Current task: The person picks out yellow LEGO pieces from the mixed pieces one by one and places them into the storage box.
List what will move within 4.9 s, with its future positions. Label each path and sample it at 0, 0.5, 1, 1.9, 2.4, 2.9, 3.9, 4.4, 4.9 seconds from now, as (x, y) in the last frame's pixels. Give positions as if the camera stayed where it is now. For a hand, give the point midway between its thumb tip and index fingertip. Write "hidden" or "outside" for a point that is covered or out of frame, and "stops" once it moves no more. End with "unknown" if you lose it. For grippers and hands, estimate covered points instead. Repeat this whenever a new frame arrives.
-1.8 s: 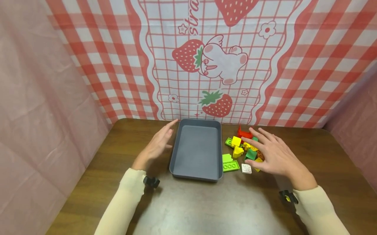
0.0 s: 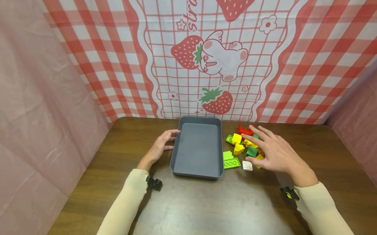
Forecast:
left hand: (179, 132) (181, 142) stops
right hand: (248, 147) (248, 147) (247, 147) (249, 141) (247, 139) (242, 144) (235, 152) (235, 154) (235, 155)

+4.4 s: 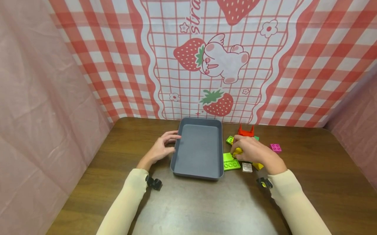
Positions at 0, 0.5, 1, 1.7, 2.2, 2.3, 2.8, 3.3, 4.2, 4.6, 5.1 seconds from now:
yellow sloped LEGO brick: (238, 151) (238, 151) (239, 150) (237, 148) (236, 143) (236, 142) (232, 135) (230, 127) (221, 126) (215, 124) (210, 122)
right hand: (235, 156) (236, 156) (237, 155) (235, 150) (234, 147) (234, 145) (231, 138) (228, 131) (220, 131) (215, 129) (210, 127)

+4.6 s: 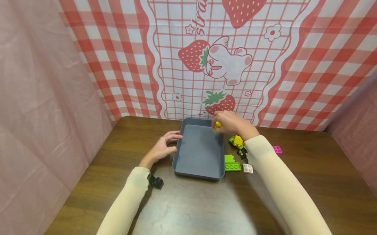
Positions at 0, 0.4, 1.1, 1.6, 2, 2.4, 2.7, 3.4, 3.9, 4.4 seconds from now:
yellow sloped LEGO brick: (217, 125) (212, 122) (211, 125) (211, 129) (211, 131) stops

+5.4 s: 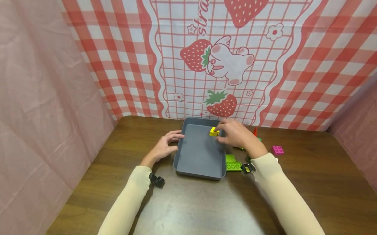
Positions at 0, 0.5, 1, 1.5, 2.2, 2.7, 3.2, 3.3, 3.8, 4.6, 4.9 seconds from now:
right hand: (218, 135) (225, 138) (230, 139) (238, 139) (237, 140) (236, 141) (236, 143) stops

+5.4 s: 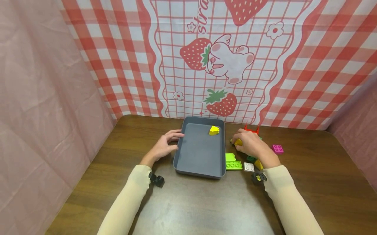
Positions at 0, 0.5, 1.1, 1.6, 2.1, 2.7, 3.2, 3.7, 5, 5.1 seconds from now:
yellow square LEGO brick: (239, 142) (239, 141) (240, 137) (239, 137) (239, 137) (240, 132) (241, 127) (238, 129) (222, 131) (219, 131)
right hand: (237, 145) (237, 144) (237, 139) (236, 139) (236, 139) (236, 134) (238, 130) (235, 132) (220, 134) (219, 134)

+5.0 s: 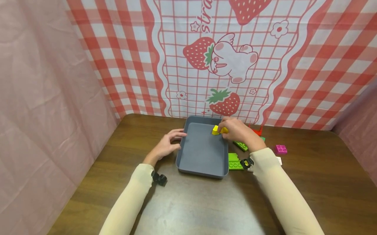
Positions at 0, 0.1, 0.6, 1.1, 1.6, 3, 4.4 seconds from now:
yellow square LEGO brick: (224, 131) (222, 131) (217, 129) (216, 133) (216, 137) (214, 143) (214, 143)
right hand: (223, 134) (222, 134) (216, 134) (217, 138) (218, 143) (217, 147) (214, 145)

